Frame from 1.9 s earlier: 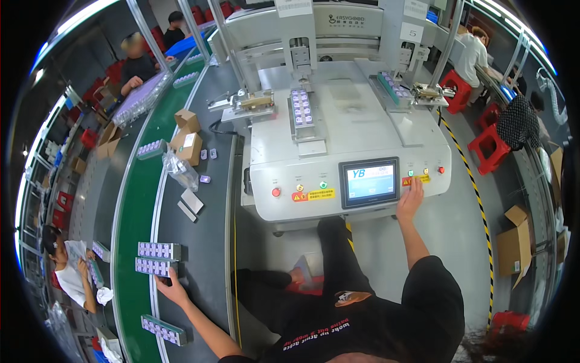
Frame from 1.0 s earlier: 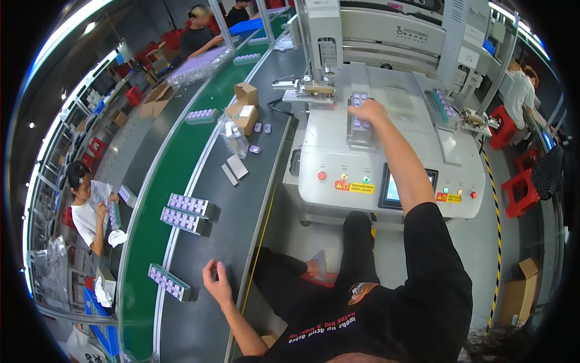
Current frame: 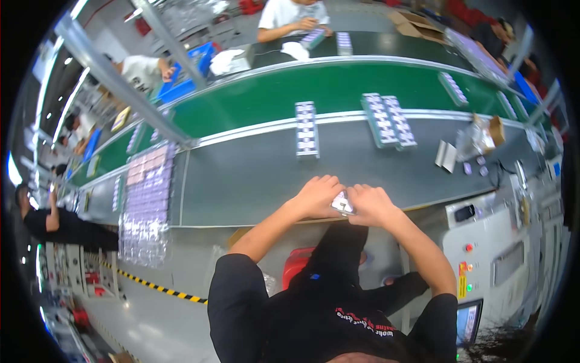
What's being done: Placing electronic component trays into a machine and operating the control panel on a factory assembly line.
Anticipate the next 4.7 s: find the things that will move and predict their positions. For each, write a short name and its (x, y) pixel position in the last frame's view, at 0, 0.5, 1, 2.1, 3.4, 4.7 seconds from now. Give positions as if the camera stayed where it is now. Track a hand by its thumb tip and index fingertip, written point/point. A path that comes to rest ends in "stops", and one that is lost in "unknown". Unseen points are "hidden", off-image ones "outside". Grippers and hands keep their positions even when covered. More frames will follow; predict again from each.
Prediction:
green tray of purple components: (343, 202) (251, 93) (256, 96) stops
green tray of purple components: (306, 129) (306, 129) (306, 129) (497, 257) (522, 254) (522, 254)
left hand: (337, 216)/(340, 192) (259, 108)/(249, 112) (290, 97)/(267, 92) (352, 178)/(362, 154) (358, 180)/(367, 166) (398, 147)/(374, 112)
right hand: (353, 217)/(354, 199) (394, 195)/(399, 182) (395, 201)/(399, 188) (486, 257)/(483, 260) (484, 280)/(486, 283) (429, 281)/(453, 287)

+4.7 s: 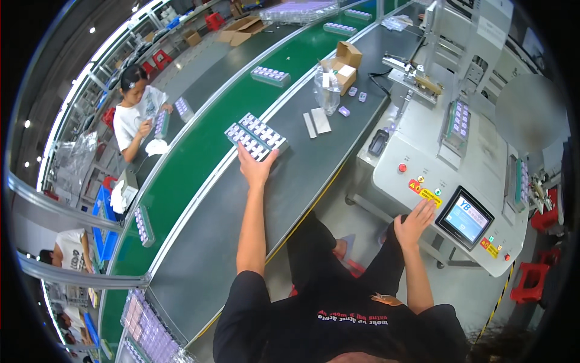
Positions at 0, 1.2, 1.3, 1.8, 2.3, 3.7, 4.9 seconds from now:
green tray of purple components: (520, 182) (520, 182) (520, 182) (520, 182) (520, 182) (210, 217) (160, 203)
left hand: (275, 154)/(237, 146) (267, 156)/(242, 140) (266, 155)/(242, 140) (264, 156)/(242, 140) (263, 154)/(242, 139) (225, 227)/(212, 214) (222, 138)/(205, 140)

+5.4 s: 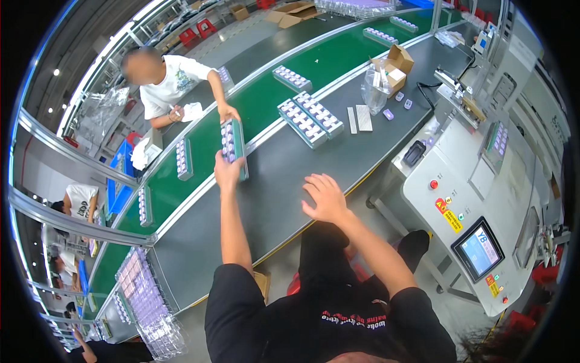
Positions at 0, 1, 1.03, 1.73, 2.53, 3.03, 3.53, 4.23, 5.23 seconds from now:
green tray of purple components: (233, 149) (453, 209) (471, 210) (532, 236) (538, 238) (540, 225) stops
left hand: (243, 161)/(222, 152) (302, 176)/(300, 146) (304, 176)/(303, 148) (319, 174)/(320, 163) (322, 174)/(322, 165) (328, 175)/(327, 166) (321, 161)/(305, 143) (323, 156)/(306, 139) (316, 156)/(300, 139)
right hand: (306, 203)/(307, 188) (447, 220)/(450, 211) (464, 219)/(468, 211) (525, 233)/(530, 242) (523, 242)/(530, 237) (477, 291)/(492, 281) stops

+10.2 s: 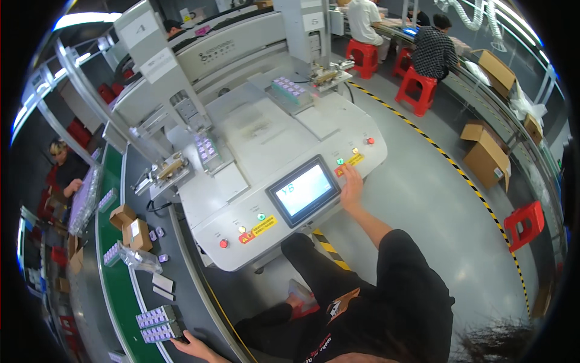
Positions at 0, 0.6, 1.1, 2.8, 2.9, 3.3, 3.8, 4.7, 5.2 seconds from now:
right hand: (343, 184)/(341, 169) (346, 184)/(343, 168) (348, 182)/(345, 165) (349, 181)/(345, 165) (349, 181)/(345, 165) (348, 180)/(345, 165) (347, 177)/(343, 164) (235, 167)/(236, 162) (222, 147)/(237, 146)

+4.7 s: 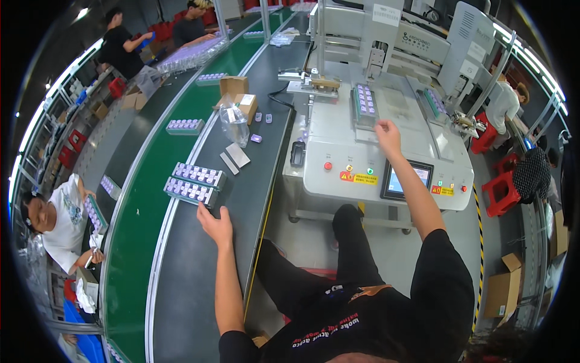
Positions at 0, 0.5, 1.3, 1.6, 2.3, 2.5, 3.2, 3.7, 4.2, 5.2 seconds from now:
green tray of purple components: (364, 103) (364, 103) (364, 109) (366, 107) (218, 285) (205, 292) (121, 295) stops
green tray of purple components: (95, 214) (95, 214) (95, 214) (95, 214) (95, 214) (95, 214) (95, 214) (218, 258) (333, 159) (367, 112)
left hand: (221, 210)/(199, 203) (223, 212)/(200, 205) (221, 215)/(200, 207) (221, 213)/(200, 207) (236, 295)/(213, 282) (219, 304)/(195, 295) (137, 274)/(125, 287) (219, 271)/(200, 241) (235, 237)/(223, 213) (241, 231)/(235, 216)
right hand: (375, 126)/(376, 123) (374, 105)/(381, 115) (357, 112)/(371, 114) (362, 111)/(367, 118) (237, 277)/(219, 265) (240, 235)/(227, 218) (247, 229)/(238, 218) (230, 259)/(211, 246) (334, 163)/(337, 160) (367, 106)/(373, 114)

